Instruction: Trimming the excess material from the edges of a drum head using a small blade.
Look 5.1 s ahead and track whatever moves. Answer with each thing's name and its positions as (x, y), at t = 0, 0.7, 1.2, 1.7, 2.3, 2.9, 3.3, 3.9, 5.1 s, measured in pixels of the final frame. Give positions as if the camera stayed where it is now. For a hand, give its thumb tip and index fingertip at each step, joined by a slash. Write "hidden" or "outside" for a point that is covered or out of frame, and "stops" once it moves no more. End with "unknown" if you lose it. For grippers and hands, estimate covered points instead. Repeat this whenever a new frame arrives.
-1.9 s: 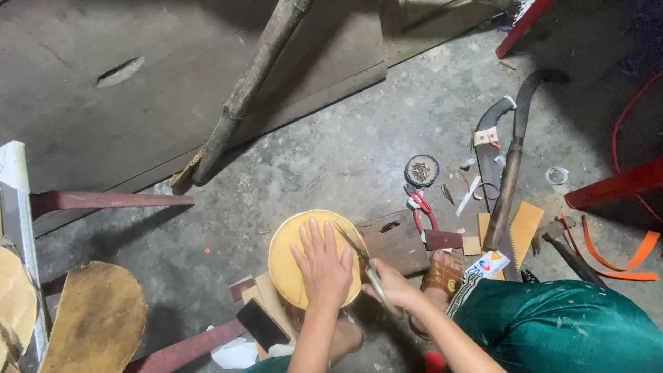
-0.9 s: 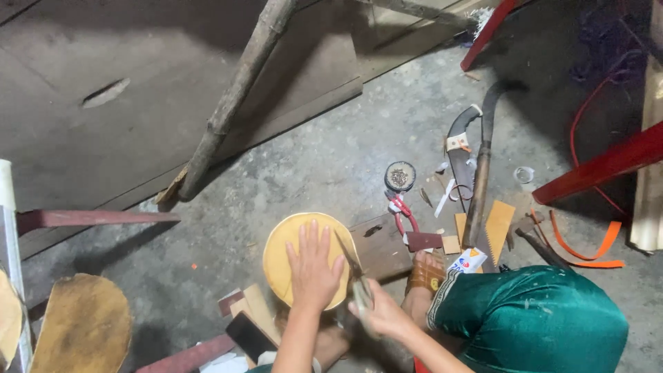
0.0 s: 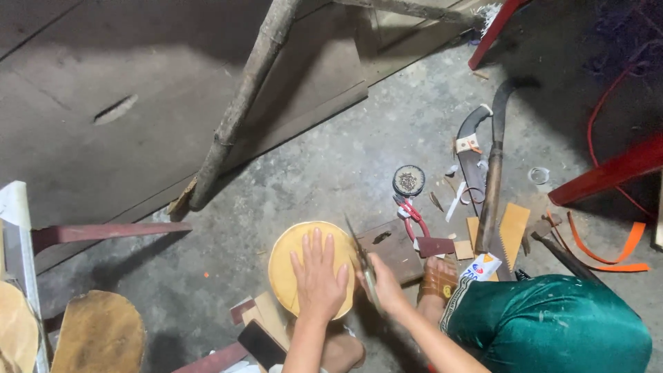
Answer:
large metal scissors: (360, 254) (381, 281) (374, 296) (366, 275) (367, 275) (365, 273) (364, 273) (364, 275) (361, 264)
right hand: (357, 272)/(360, 269) (388, 291)/(378, 305) (375, 320)/(383, 326) (362, 288)/(370, 298) (372, 292)/(370, 298) (358, 305)/(360, 282) (362, 293)/(370, 293) (359, 298)/(366, 297) (356, 281)/(357, 284)

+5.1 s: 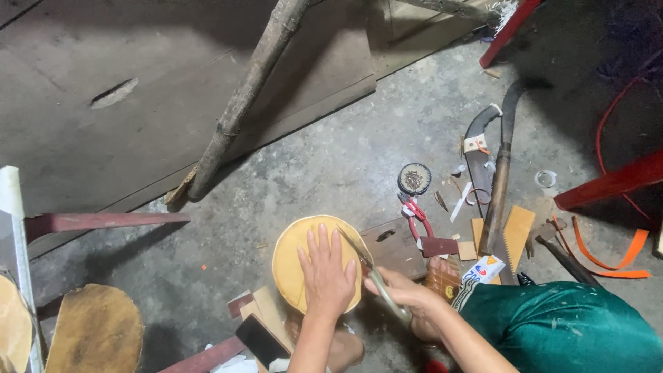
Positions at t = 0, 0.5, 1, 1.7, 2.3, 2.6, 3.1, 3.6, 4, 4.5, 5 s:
large metal scissors: (367, 264) (366, 266) (372, 269) (370, 242) (376, 206) (363, 218) (370, 239) (393, 296) (382, 312) (374, 274) (374, 278)
left hand: (350, 261)/(335, 229) (351, 263)/(330, 231) (355, 264)/(336, 229) (354, 266)/(328, 230) (328, 266)/(288, 241) (302, 282)/(295, 270) (294, 278)/(283, 260) (351, 257)/(336, 229) stops
right hand: (362, 282)/(362, 283) (365, 284)/(375, 293) (367, 303)/(374, 295) (362, 257)/(363, 252) (362, 222)/(364, 230) (354, 234)/(360, 240) (359, 255)/(358, 260) (417, 324)/(392, 312) (384, 346)/(386, 323) (363, 296)/(372, 302) (378, 307)/(374, 298)

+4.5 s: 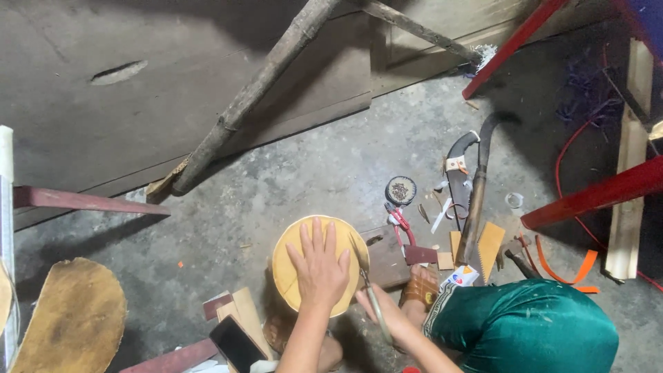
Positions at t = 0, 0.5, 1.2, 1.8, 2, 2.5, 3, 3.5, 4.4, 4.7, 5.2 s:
large metal scissors: (364, 274) (362, 279) (359, 272) (362, 271) (363, 271) (358, 276) (359, 263) (358, 266) (360, 262) stops
left hand: (345, 251)/(331, 224) (344, 252)/(329, 225) (353, 253)/(350, 268) (340, 254)/(320, 228) (341, 253)/(321, 228) (341, 253)/(321, 228) (341, 251)/(322, 227) (344, 253)/(323, 228) stops
right hand: (354, 293)/(359, 301) (365, 307)/(360, 298) (369, 319)/(365, 287) (356, 300)/(365, 296) (356, 297)/(366, 298) (358, 297)/(360, 301) (353, 284)/(357, 288) (359, 296)/(359, 293) (359, 287)/(362, 285) (371, 289)/(373, 279) (359, 285)/(363, 282)

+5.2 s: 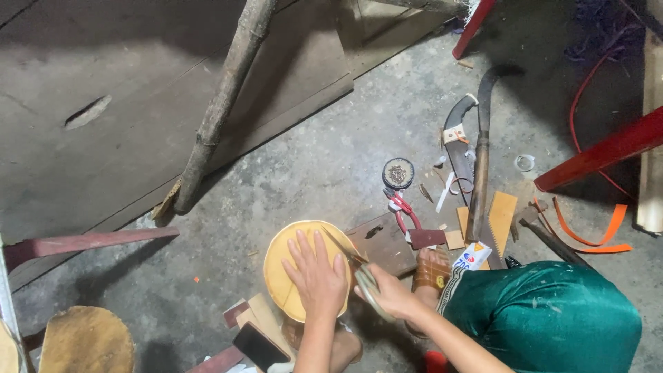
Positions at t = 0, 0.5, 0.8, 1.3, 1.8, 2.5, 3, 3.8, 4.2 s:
large metal scissors: (356, 260) (354, 258) (353, 253) (361, 255) (352, 245) (351, 243) (349, 241) (410, 269) (352, 199)
left hand: (336, 256)/(315, 231) (337, 256)/(314, 231) (336, 255)/(313, 230) (340, 257)/(311, 233) (340, 256)/(312, 233) (341, 256)/(313, 233) (341, 256)/(312, 233) (343, 256)/(316, 230) (286, 289)/(265, 285)
right hand: (355, 286)/(361, 281) (353, 289)/(362, 280) (347, 276)/(361, 274) (363, 272)/(367, 277) (352, 266)/(362, 265) (351, 269)/(362, 259) (355, 257)/(365, 260) (412, 292)/(421, 294) (351, 220)/(356, 219)

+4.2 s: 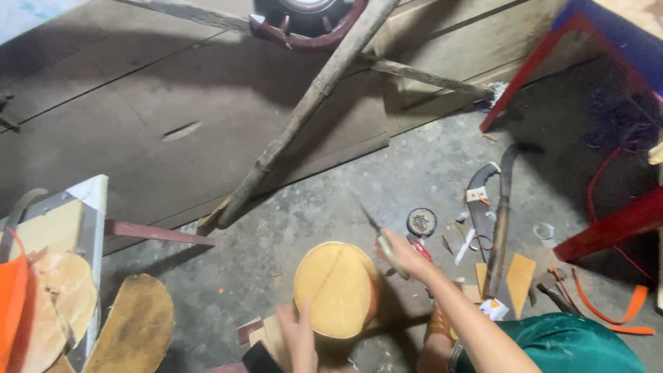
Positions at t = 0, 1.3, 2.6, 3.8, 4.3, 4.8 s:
large metal scissors: (378, 231) (407, 338) (403, 348) (403, 345) (397, 334) (393, 307)
small drum with yellow hide head: (336, 289) (347, 289) (349, 290) stops
left hand: (308, 303)/(289, 298) (372, 286)/(372, 258) (384, 301)/(369, 259) stops
right hand: (376, 249)/(380, 250) (400, 361)/(396, 355) (399, 370)/(399, 358) (403, 363)/outside (395, 352)/(399, 347) (381, 329)/(391, 330)

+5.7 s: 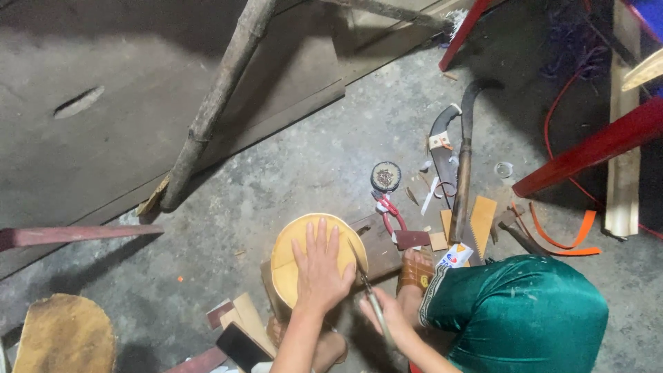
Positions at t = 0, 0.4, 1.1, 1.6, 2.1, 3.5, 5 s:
large metal scissors: (365, 280) (358, 266) (355, 272) (360, 267) (361, 263) (360, 252) (360, 250)
left hand: (351, 265)/(336, 227) (367, 274)/(338, 274) (349, 264)/(325, 229) (349, 264)/(328, 230) (352, 265)/(331, 230) stops
right hand: (358, 303)/(361, 305) (350, 293)/(355, 283) (354, 311)/(355, 295) (362, 296)/(360, 289) (353, 285)/(360, 282) (352, 265)/(357, 263) (352, 264)/(362, 276)

